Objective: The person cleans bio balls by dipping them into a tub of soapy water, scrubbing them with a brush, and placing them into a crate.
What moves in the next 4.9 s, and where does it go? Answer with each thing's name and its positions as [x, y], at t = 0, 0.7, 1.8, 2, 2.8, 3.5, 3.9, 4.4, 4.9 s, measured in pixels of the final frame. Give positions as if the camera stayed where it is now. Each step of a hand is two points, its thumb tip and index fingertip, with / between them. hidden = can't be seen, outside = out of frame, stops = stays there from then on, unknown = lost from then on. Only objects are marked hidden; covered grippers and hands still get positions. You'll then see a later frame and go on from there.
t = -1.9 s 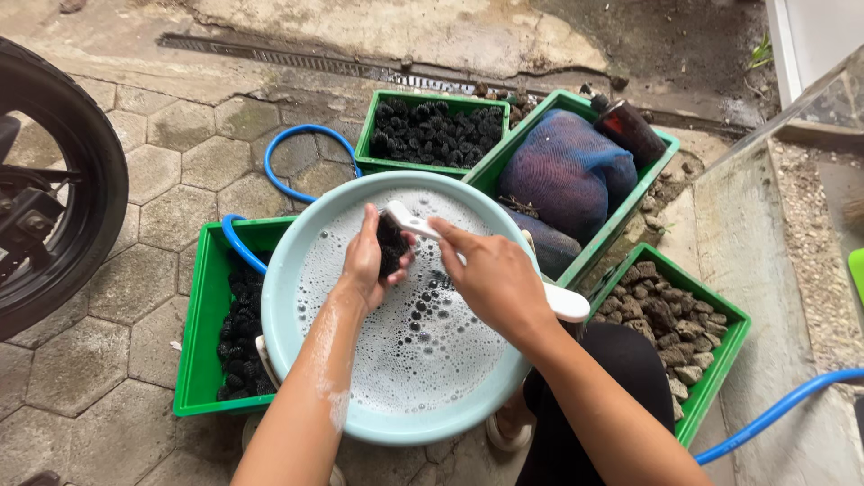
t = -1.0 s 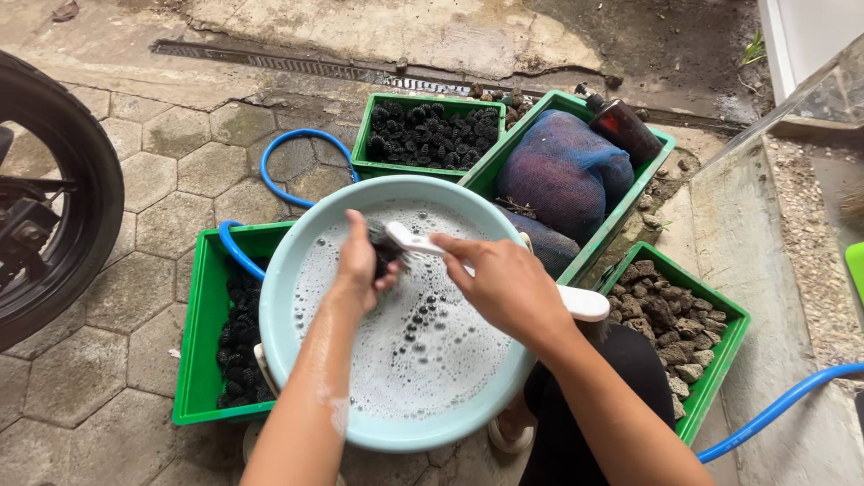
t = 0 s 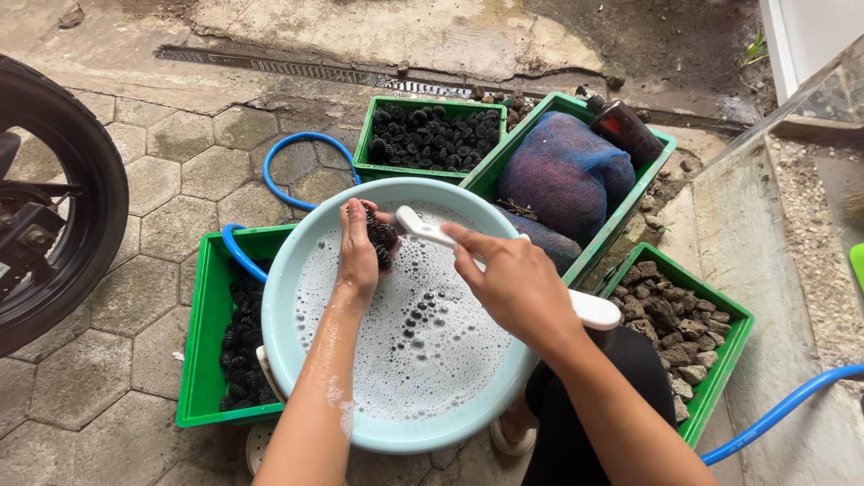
white scrub brush: [499, 262] [475, 285] [499, 269] [510, 258] [494, 269] [481, 281] [494, 274] [504, 262] [495, 259]
handful of black bio balls: [382, 240] [364, 234] [362, 235] [373, 243] [396, 253] [380, 259] [379, 252] [380, 248] [392, 234]
left hand: [348, 201]/[374, 208] [337, 204]/[364, 204] [322, 212]/[357, 212] [336, 209]/[374, 216] [376, 215]/[409, 244] [361, 222]/[400, 241] [359, 219]/[400, 241] [363, 217]/[400, 219] [422, 238]/[394, 218]
right hand: [455, 252]/[445, 229] [433, 279]/[416, 252] [461, 263]/[446, 245] [471, 241]/[456, 218] [453, 257]/[444, 231] [433, 275]/[420, 245] [449, 276]/[435, 256] [464, 250]/[454, 228] [450, 245]/[440, 220]

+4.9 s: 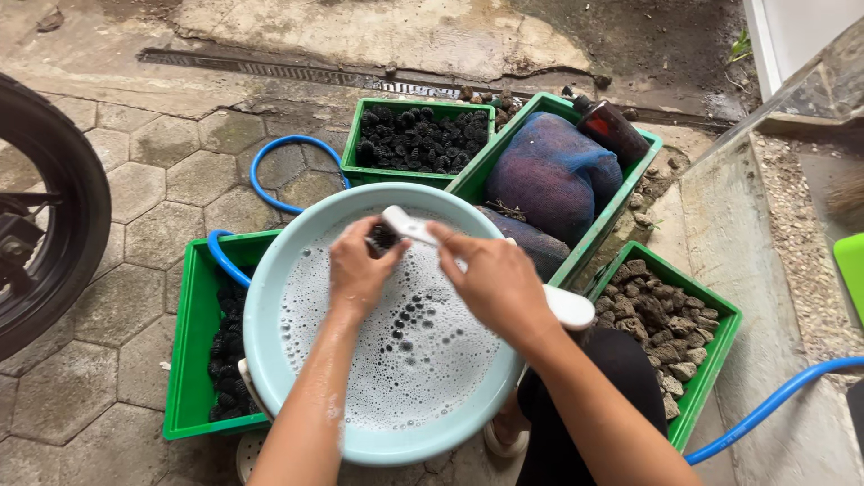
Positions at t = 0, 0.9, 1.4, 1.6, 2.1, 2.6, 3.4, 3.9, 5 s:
white scrub brush: [483, 263] [476, 290] [478, 285] [487, 280] [529, 251] [540, 245] [528, 245] [535, 247] [507, 240]
handful of black bio balls: [382, 239] [359, 244] [372, 244] [379, 248] [390, 248] [401, 247] [415, 266] [424, 278] [240, 224]
left hand: [412, 243]/[384, 223] [347, 227]/[370, 237] [356, 220]/[370, 228] [368, 222]/[375, 229] [403, 243]/[413, 250] [412, 249]/[407, 236] [471, 311]/[461, 310] [437, 258]/[442, 272] [257, 236]/[239, 214]
right hand: [438, 250]/[429, 224] [429, 282]/[414, 261] [432, 280]/[423, 260] [440, 274]/[426, 252] [489, 241]/[478, 221] [502, 237]/[489, 213] [492, 236]/[482, 212] [495, 238]/[485, 211] [471, 230]/[465, 203]

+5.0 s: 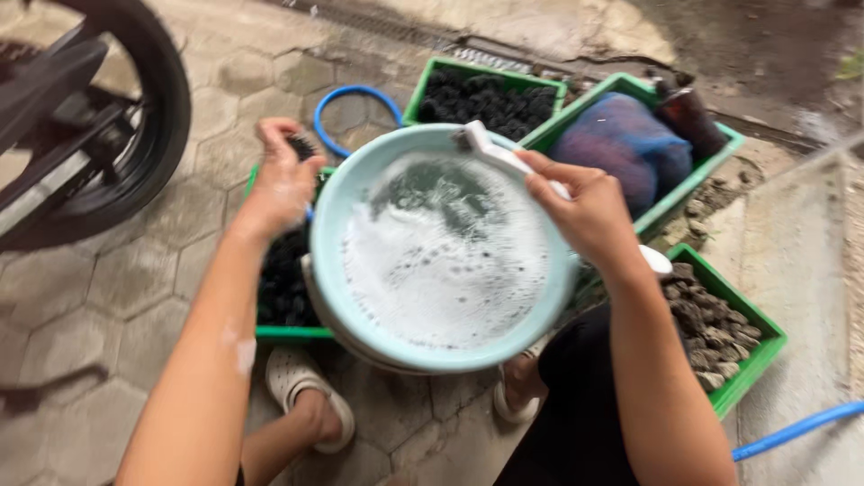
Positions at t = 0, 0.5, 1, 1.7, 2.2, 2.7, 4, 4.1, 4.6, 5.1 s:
white scrub brush: [559, 193] [540, 192] [530, 187] [536, 192] [539, 196] [562, 196] [528, 228] [534, 218] [549, 213] [536, 218]
left hand: [313, 161]/[300, 137] [272, 230]/[275, 229] [477, 268]/[455, 272] [476, 297]/[464, 299] [475, 291]/[471, 289] [425, 173]/[463, 167] [410, 157]/[442, 199] [426, 164]/[449, 198] [433, 154]/[455, 173] [425, 155]/[449, 182]
right hand: [525, 177]/[522, 152] [506, 181]/[506, 158] [496, 175]/[497, 151] [506, 188]/[502, 164] [505, 189]/[501, 164] [526, 182]/[527, 157] [484, 214]/[479, 200] [489, 199]/[486, 185] [508, 194]/[506, 182] [496, 198]/[495, 187]

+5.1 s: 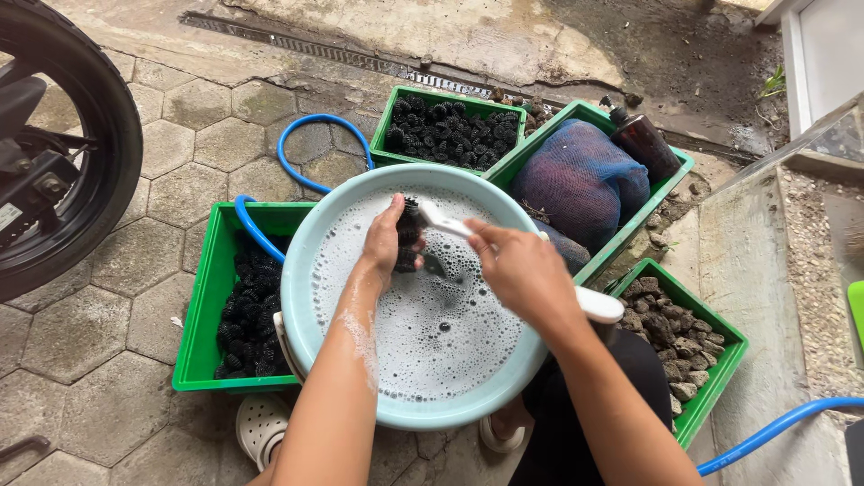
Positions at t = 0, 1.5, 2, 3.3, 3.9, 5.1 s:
white scrub brush: [510, 255] [520, 246] [492, 257] [456, 236] [477, 206] [502, 253]
handful of black bio balls: [408, 235] [402, 240] [399, 241] [426, 239] [417, 236] [408, 241]
left hand: [397, 192]/[421, 217] [384, 195]/[407, 213] [383, 206]/[408, 220] [408, 208]/[424, 210] [411, 203]/[424, 215] [404, 203]/[414, 220]
right hand: [471, 238]/[469, 225] [477, 221]/[476, 204] [448, 240]/[446, 225] [427, 253]/[433, 238] [457, 230]/[458, 203] [465, 236]/[458, 220]

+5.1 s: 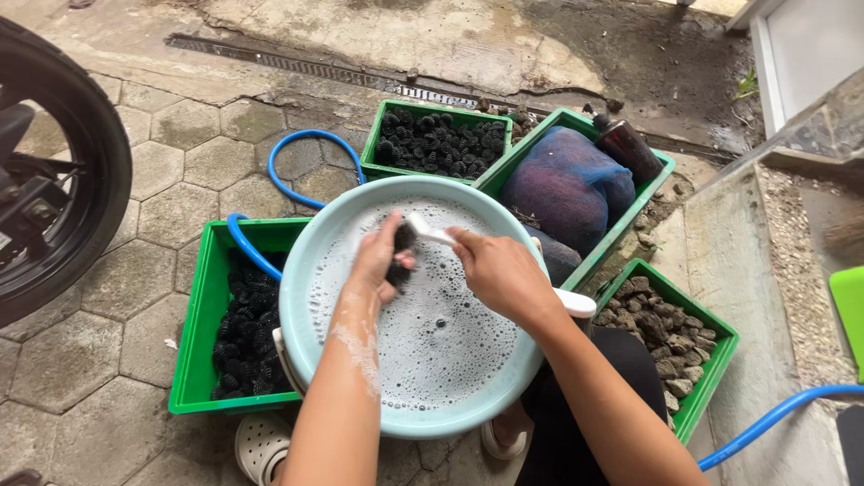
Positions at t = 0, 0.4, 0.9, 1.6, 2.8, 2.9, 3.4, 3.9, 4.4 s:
white scrub brush: [494, 261] [482, 275] [485, 283] [494, 287] [509, 280] [515, 268] [502, 267] [513, 261] [531, 240]
handful of black bio balls: [401, 252] [391, 244] [386, 245] [395, 263] [393, 243] [390, 244] [405, 238] [392, 228] [390, 176]
left hand: [396, 216]/[406, 232] [376, 213]/[396, 218] [370, 214]/[384, 223] [389, 237]/[381, 249] [395, 213]/[391, 209] [397, 218]/[391, 214] [373, 208]/[417, 221] [390, 216]/[389, 222] [404, 199]/[390, 174]
right hand: [456, 245]/[449, 230] [440, 262]/[431, 231] [438, 264]/[428, 240] [452, 276]/[446, 263] [465, 267]/[458, 247] [474, 250]/[467, 227] [466, 250]/[459, 234] [474, 243]/[471, 224] [491, 221]/[493, 190]

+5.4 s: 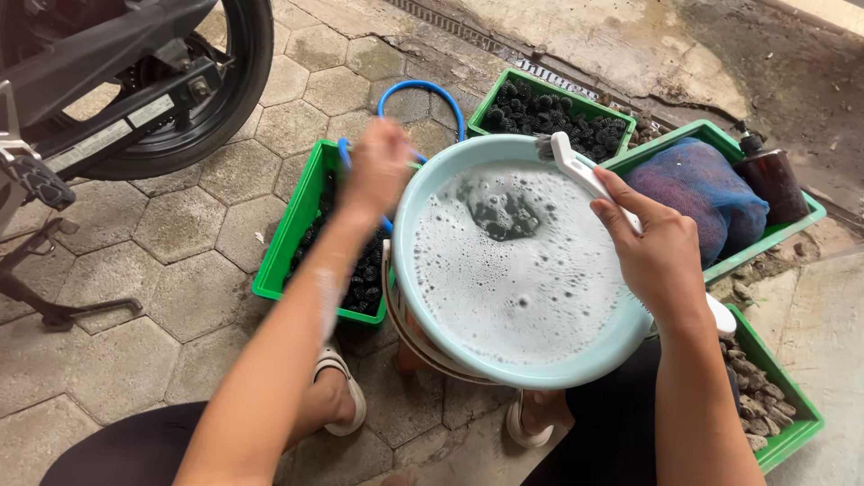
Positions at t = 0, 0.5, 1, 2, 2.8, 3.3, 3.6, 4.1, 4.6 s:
white scrub brush: [632, 221] [622, 213] [610, 214] [643, 229] [616, 241] [621, 247] [651, 226] [630, 247] [631, 244]
handful of black bio balls: hidden hidden hidden [530, 182] [520, 204] [512, 208] [529, 218] [530, 197] [529, 198]
left hand: [405, 147]/[401, 153] [528, 285]/[518, 265] [527, 293]/[520, 272] [518, 155]/[536, 157] [514, 168]/[527, 172] [505, 177]/[529, 187] [521, 187]/[542, 199] [520, 158]/[547, 179] [540, 163]/[541, 170]
right hand: [594, 203]/[603, 171] [589, 202]/[598, 169] [579, 202]/[590, 169] [605, 200]/[611, 176] [579, 216]/[579, 197] [579, 222]/[576, 203] [629, 206]/[623, 186] [596, 213]/[596, 191] [595, 211]/[593, 192]

